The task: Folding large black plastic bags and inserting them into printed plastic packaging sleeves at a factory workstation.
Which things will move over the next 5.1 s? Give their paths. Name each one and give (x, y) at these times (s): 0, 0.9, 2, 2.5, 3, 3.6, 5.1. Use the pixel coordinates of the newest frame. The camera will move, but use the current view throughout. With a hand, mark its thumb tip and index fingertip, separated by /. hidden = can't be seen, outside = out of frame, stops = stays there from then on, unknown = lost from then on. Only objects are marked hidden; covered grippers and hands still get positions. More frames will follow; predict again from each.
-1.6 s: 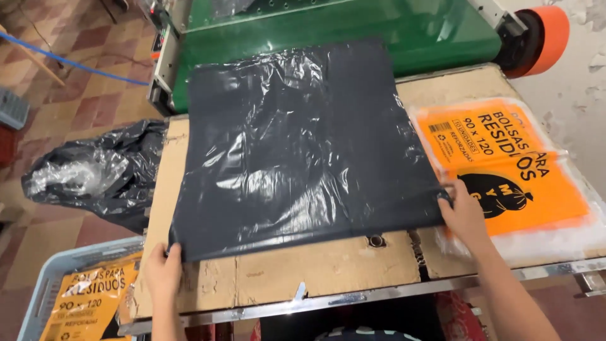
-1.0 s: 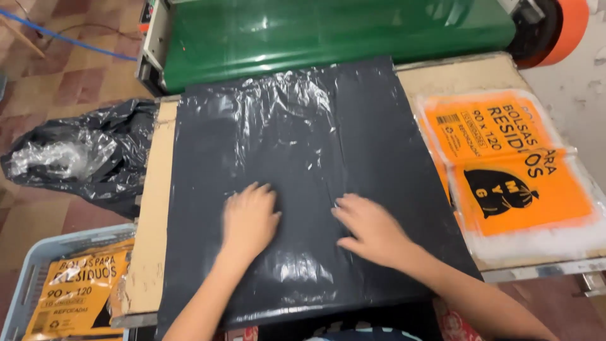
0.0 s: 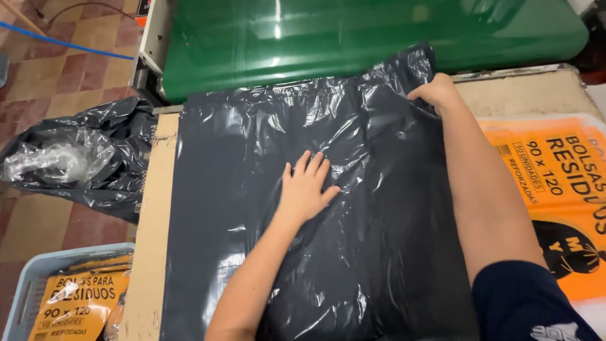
stack of black plastic bags: (312, 223) (328, 260) (320, 217) (323, 252) (315, 244) (322, 242) (380, 256)
left hand: (337, 187)/(326, 162) (172, 213)/(171, 190) (156, 165)/(154, 156) (218, 327)/(210, 296) (334, 228)/(325, 196) (216, 303)/(195, 262) (347, 225)/(324, 217)
right hand: (409, 100)/(424, 85) (477, 189)/(448, 182) (470, 111)/(478, 109) (467, 284)/(460, 286) (314, 222)/(318, 193) (397, 212)/(414, 192) outside/(430, 336)

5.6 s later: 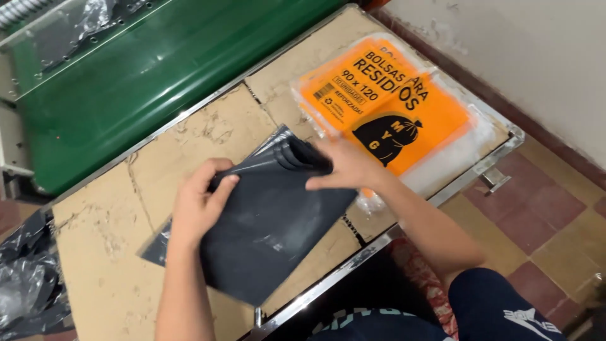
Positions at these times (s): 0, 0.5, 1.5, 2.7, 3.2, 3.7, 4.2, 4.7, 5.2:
stack of black plastic bags: (258, 218) (272, 218) (292, 184) (332, 250) (336, 244) (340, 243) (320, 218) (279, 215) (249, 265)
orange printed packaging sleeve: (388, 114) (391, 106) (279, 64) (196, 177) (198, 177) (199, 178) (193, 181) (168, 195) (177, 187)
left hand: (237, 176)/(236, 166) (412, 178)/(406, 148) (209, 108)/(210, 105) (218, 220)/(224, 219) (231, 220)/(232, 222) (240, 212)/(229, 214) (222, 236)/(209, 233) (193, 266)/(188, 266) (181, 267)/(180, 269)
right hand: (307, 190)/(311, 149) (319, 209)/(322, 191) (332, 188)/(335, 177) (379, 239)/(381, 228) (386, 230)/(388, 222) (388, 231)/(389, 217) (366, 207)/(371, 200) (324, 223)/(328, 209) (292, 213)/(298, 206)

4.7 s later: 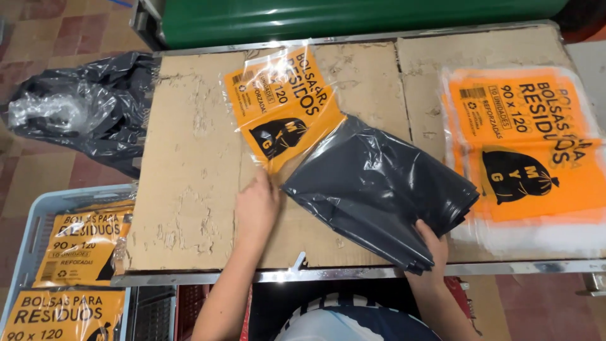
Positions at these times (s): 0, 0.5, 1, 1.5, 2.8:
stack of black plastic bags: (381, 189) (333, 217) (333, 217) (333, 217) (220, 196)
orange printed packaging sleeve: (282, 109) (289, 106) (292, 114) (333, 183) (209, 193)
left hand: (271, 185)/(266, 182) (254, 178)/(253, 180) (266, 199)/(262, 199) (293, 284)/(288, 285) (174, 243)/(168, 232)
right hand: (418, 223)/(424, 212) (398, 195)/(398, 192) (368, 154)/(369, 163) (408, 252)/(407, 256) (344, 216)/(343, 222)

